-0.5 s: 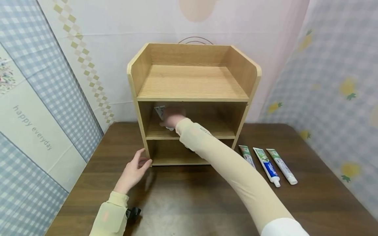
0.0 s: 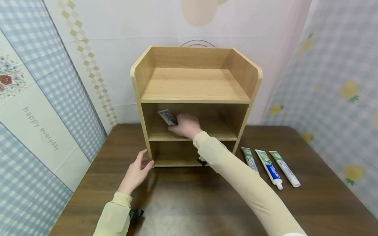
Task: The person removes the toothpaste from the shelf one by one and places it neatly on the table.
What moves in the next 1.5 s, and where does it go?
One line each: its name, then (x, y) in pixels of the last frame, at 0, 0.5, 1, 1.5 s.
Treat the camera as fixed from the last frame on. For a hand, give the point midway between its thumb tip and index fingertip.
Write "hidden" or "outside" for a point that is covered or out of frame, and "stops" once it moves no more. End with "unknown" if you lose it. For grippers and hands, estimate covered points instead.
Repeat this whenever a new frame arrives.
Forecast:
white and blue toothpaste tube: (171, 121) (176, 123) (184, 133) (205, 149)
right hand: (174, 127) (180, 129) (189, 141) (209, 156)

